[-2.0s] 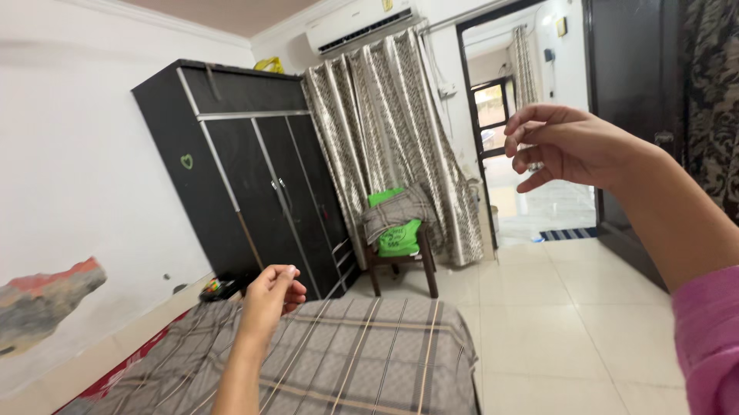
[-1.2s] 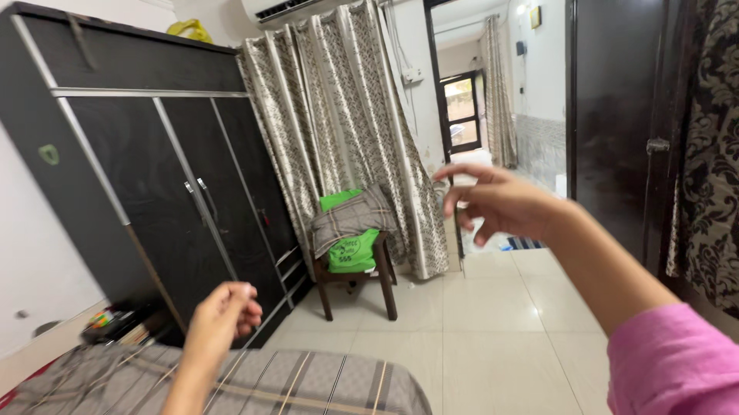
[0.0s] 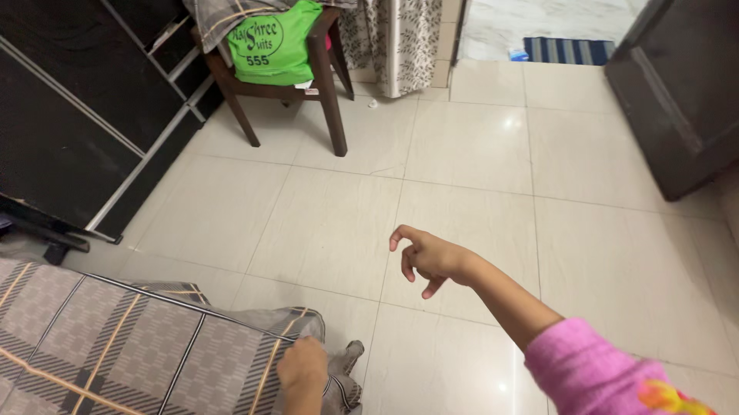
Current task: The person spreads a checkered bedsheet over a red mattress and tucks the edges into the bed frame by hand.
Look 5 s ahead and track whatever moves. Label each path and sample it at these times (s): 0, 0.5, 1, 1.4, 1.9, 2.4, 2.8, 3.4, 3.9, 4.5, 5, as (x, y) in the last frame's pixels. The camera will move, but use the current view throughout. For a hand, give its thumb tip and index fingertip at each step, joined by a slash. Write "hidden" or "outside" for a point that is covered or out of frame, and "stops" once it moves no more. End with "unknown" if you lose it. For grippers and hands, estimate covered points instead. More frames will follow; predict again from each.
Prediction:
grey checkered bedsheet: (139, 352) outside outside outside outside outside outside outside outside outside outside
left hand: (316, 352)/(311, 356) (247, 332)/(251, 331) (82, 262)/(99, 262) outside unknown
right hand: (423, 266)/(395, 250) (412, 224)/(387, 226) (332, 73)/(287, 48) outside outside outside outside outside outside outside outside

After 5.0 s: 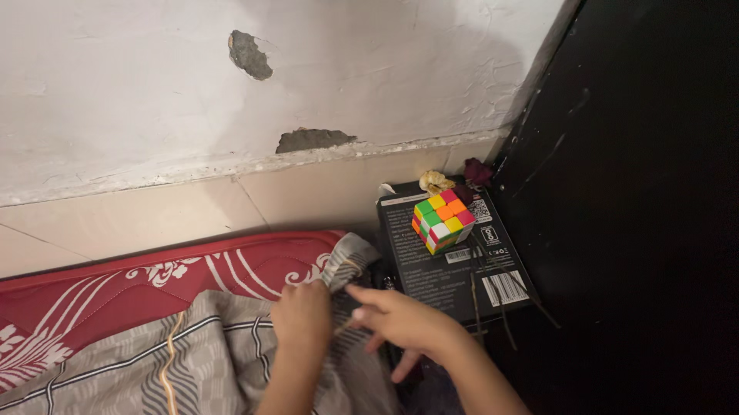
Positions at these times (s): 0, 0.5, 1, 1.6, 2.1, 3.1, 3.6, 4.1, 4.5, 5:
grey checkered bedsheet: (214, 363) (220, 339) (214, 349) (261, 352) (241, 369) (237, 366) (238, 344) (232, 338) (237, 362) (236, 364)
left hand: (320, 296)/(316, 287) (345, 220)/(343, 189) (308, 221)/(306, 232) (144, 388)/(109, 340) (27, 328)/(17, 341) (137, 287)/(116, 265) (145, 270)/(131, 268) (128, 298)/(121, 290) (143, 340)/(135, 322) (67, 319)/(51, 308)
right hand: (355, 314)/(352, 286) (339, 312)/(336, 271) (333, 303)/(337, 253) (323, 296)/(306, 261) (284, 282)/(306, 237) (248, 258)/(266, 231) (263, 234)/(263, 232) (291, 227)/(279, 224) (295, 254)/(298, 228) (281, 281)/(294, 236)

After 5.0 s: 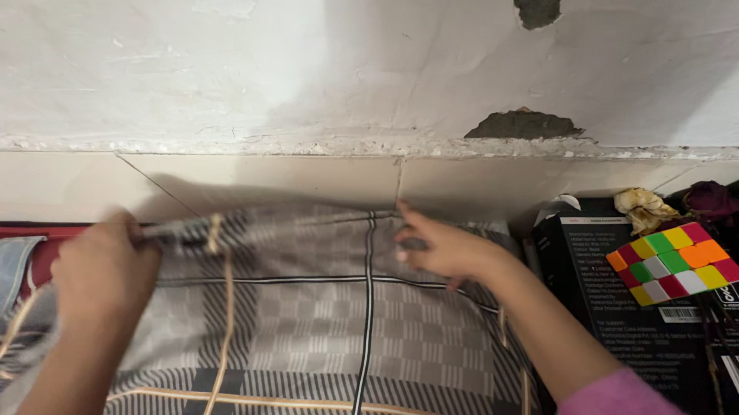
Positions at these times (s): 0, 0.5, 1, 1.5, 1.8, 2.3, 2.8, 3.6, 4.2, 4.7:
grey checkered bedsheet: (294, 317) (316, 314) (300, 322) (304, 312) (310, 288) (323, 295) (313, 264) (279, 269) (331, 267) (358, 271)
left hand: (149, 251)/(133, 235) (230, 238)/(224, 227) (176, 227)/(171, 231) (221, 230)/(215, 222) (253, 218)/(237, 191) (289, 209)/(266, 199) (444, 262)/(441, 223) (503, 232)/(491, 235) (505, 253)/(495, 253) (526, 243)/(525, 223)
right hand: (392, 255)/(406, 200) (382, 273)/(397, 210) (405, 258)/(438, 218) (416, 243)/(399, 207) (422, 240)/(406, 203) (412, 235)/(427, 205) (495, 189)/(513, 193) (667, 282)/(625, 201) outside/(715, 219) outside

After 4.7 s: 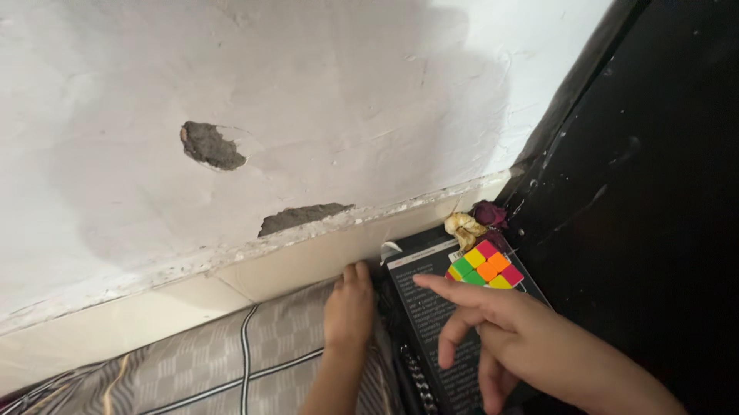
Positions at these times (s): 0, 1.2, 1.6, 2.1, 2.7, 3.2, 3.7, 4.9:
grey checkered bedsheet: (225, 363) (147, 386) outside outside outside outside outside hidden
left hand: (362, 286)/(359, 270) (342, 296)/(344, 295) outside unknown
right hand: (489, 350)/(423, 280) (463, 379)/(430, 319) (420, 356)/(360, 273) unknown

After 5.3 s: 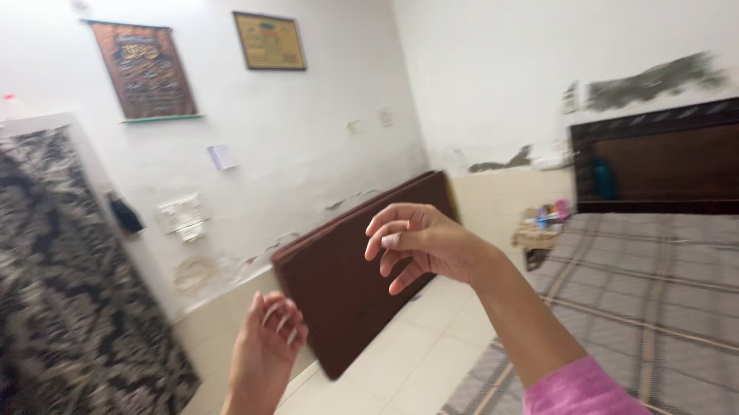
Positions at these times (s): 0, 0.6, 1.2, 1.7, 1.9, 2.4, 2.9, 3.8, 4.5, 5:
left hand: (256, 298)/(277, 300) (182, 231)/(199, 234) (296, 226)/(305, 227) (398, 156)/(407, 159) (404, 146)/(413, 149) (423, 145)/(431, 147) (492, 106)/(497, 109) (578, 81)/(583, 85) (614, 74)/(616, 78) (631, 77)/(633, 81)
right hand: (386, 235)/(375, 230) (284, 167)/(276, 164) (351, 175)/(347, 175) (455, 131)/(451, 130) (463, 109)/(460, 107) (495, 96)/(495, 92) (540, 80)/(539, 78) (613, 47)/(611, 56) (625, 44)/(626, 57) (625, 43)/(633, 56)

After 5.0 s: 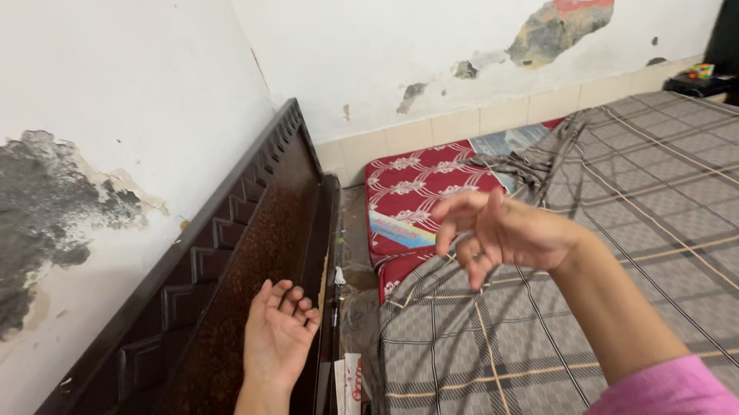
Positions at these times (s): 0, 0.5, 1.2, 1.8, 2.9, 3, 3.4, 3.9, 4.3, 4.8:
left hand: (268, 286)/(285, 290) (293, 278)/(302, 279) (180, 325)/(141, 336) (194, 306)/(159, 319) (194, 314)/(160, 321) (194, 315)/(158, 320) (190, 309)/(155, 320) (185, 312)/(149, 322) (198, 311)/(190, 319) (407, 302)/(403, 298)
right hand: (500, 187)/(439, 218) (513, 169)/(433, 191) (433, 188)/(352, 214) (422, 241)/(349, 237) (309, 234)/(249, 241) (347, 209)/(273, 217) (435, 212)/(346, 218) (460, 308)/(381, 301) (610, 273)/(491, 264) outside/(583, 142)

